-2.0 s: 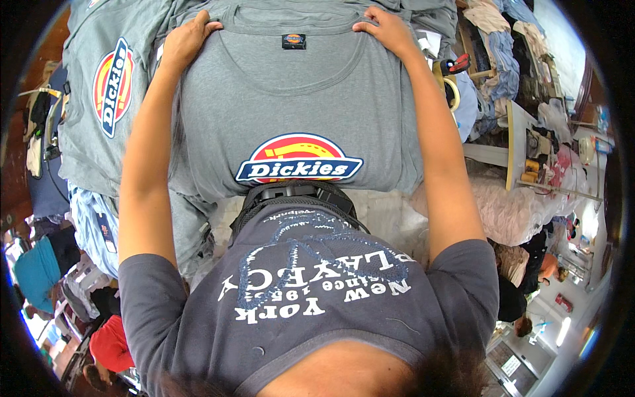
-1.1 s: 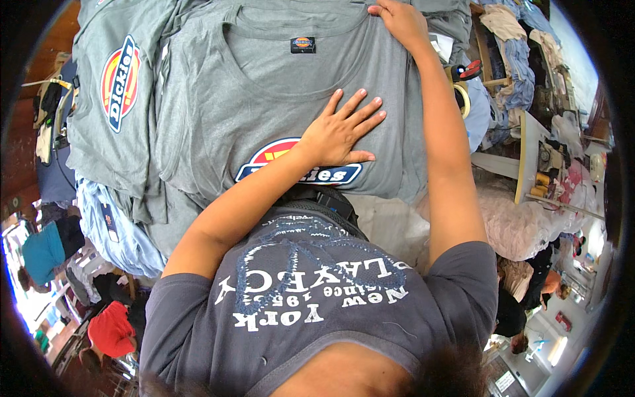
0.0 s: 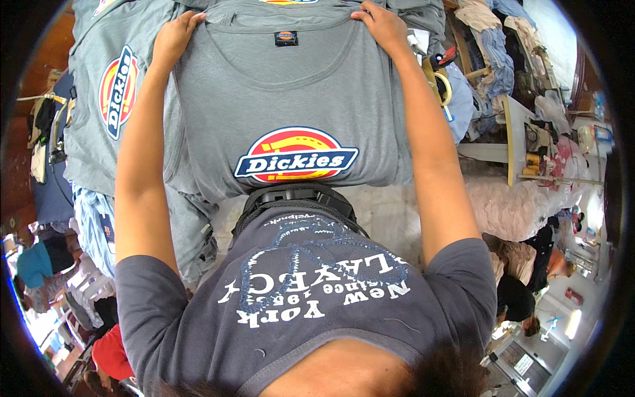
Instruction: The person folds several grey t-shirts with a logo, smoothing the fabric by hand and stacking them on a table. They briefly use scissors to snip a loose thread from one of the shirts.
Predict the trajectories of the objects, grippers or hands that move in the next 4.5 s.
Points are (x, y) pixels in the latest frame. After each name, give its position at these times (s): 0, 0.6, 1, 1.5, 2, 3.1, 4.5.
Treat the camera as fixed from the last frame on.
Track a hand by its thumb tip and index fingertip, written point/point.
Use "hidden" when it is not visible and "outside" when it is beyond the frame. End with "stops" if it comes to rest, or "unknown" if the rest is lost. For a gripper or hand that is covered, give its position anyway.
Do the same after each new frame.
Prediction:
grey Dickies logo t-shirt: (294, 117) (296, 116) (298, 137) (297, 234) (291, 117) (285, 134) (293, 117)
left hand: (205, 15)/(197, 19) (212, 22)/(201, 28) (136, 69)/(129, 55) (71, 233)/(53, 218) (214, 32)/(201, 28) unknown
right hand: (357, 13)/(368, 13) (354, 19)/(363, 17) (454, 36)/(455, 31) (539, 190)/(542, 184) (354, 28)/(366, 23) (355, 7)/(362, 12) (359, 27)/(368, 23)

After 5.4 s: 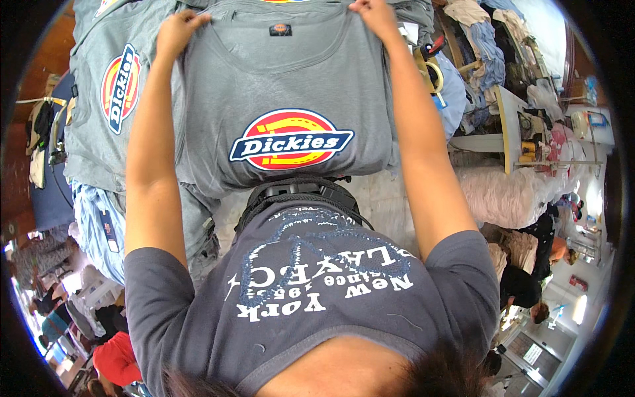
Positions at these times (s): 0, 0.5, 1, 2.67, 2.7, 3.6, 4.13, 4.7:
grey Dickies logo t-shirt: (290, 101) (291, 104) (289, 103) (291, 113) (291, 113) (290, 125) (291, 124) (287, 130)
left hand: (207, 18)/(196, 22) (192, 172)/(187, 176) (195, 180)/(192, 173) (215, 200)/(206, 185) (214, 201)/(207, 185) (198, 196)/(187, 186) (171, 99)/(166, 97) (138, 116)/(159, 100)
right hand: (358, 5)/(362, 3) (397, 151)/(402, 150) (380, 153)/(390, 151) (403, 172)/(411, 165) (403, 172)/(411, 166) (407, 169)/(415, 166) (379, 75)/(382, 68) (438, 82)/(422, 72)

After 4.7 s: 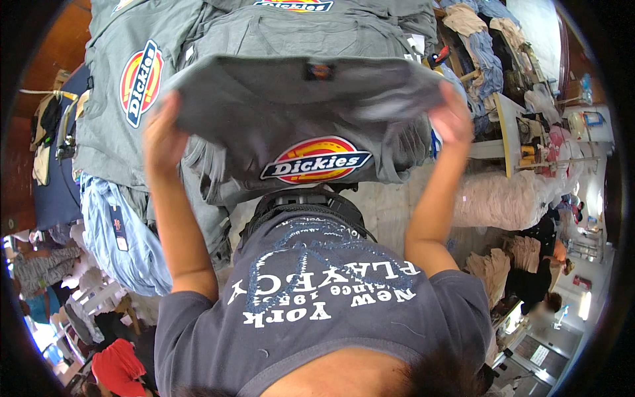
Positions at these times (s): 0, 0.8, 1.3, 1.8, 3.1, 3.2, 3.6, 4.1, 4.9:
grey Dickies logo t-shirt: (313, 131) (313, 114) (307, 118) (305, 117) (316, 110) (315, 108) (309, 112) (308, 115) (306, 109)
left hand: (167, 104)/(189, 91) (222, 36)/(226, 45) (246, 30)/(231, 21) (237, 34)/(219, 35) (363, 21)/(357, 20) (363, 24)/(360, 23) (283, 57)/(292, 55) (286, 61)/(291, 59) (287, 79)/(286, 63)
right hand: (450, 89)/(434, 80) (397, 37)/(387, 41) (364, 31)/(372, 27) (361, 26)/(371, 28) (409, 176)/(411, 181) (407, 175)/(412, 176) (402, 188)/(407, 183) (400, 192)/(403, 187) (384, 97)/(383, 86)

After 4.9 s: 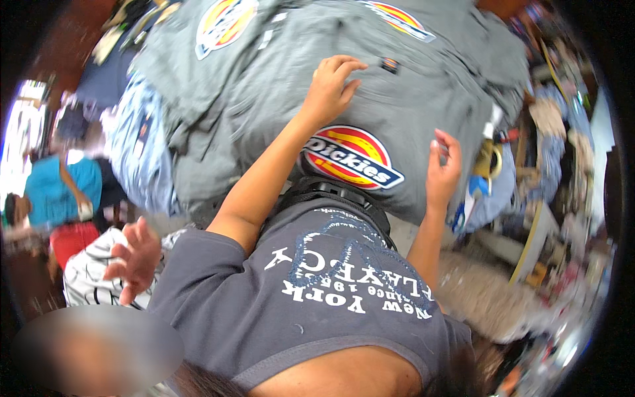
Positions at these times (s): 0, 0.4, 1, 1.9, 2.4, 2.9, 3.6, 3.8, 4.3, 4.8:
grey Dickies logo t-shirt: (363, 119) (358, 127) (360, 124) (348, 120) (364, 127) (370, 128) (367, 119) (346, 101) (351, 148) outside
left hand: (360, 83)/(366, 69) (249, 124)/(244, 117) (251, 147)/(238, 147) (271, 158)/(265, 149) (244, 148)/(245, 135) (240, 145)/(237, 140) (219, 100)/(225, 96) (180, 38)/(196, 15) (113, 60)/(109, 7) unknown
right hand: (438, 146)/(442, 135) (323, 27)/(327, 11) (325, 29)/(321, 18) (354, 34)/(355, 32) (447, 136)/(450, 128) (430, 229)/(442, 230) (463, 237)/(473, 242) (534, 229)/(546, 209) (504, 263)/(530, 229) unknown

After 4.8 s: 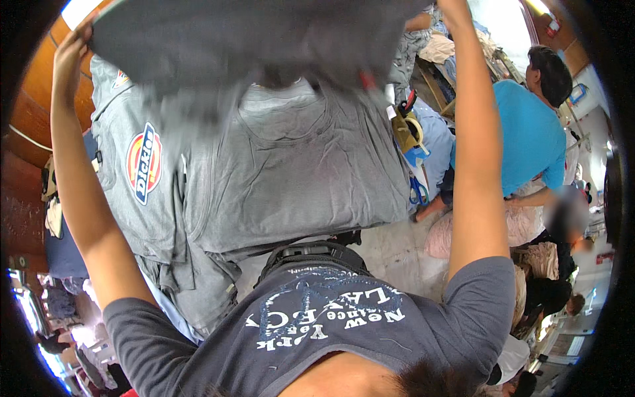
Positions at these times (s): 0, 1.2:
grey Dickies logo t-shirt: (258, 40) (271, 60)
grey t-shirt: (296, 174) (289, 187)
left hand: (95, 30)/(101, 16) (201, 230)/(191, 228)
right hand: outside (398, 209)/(407, 205)

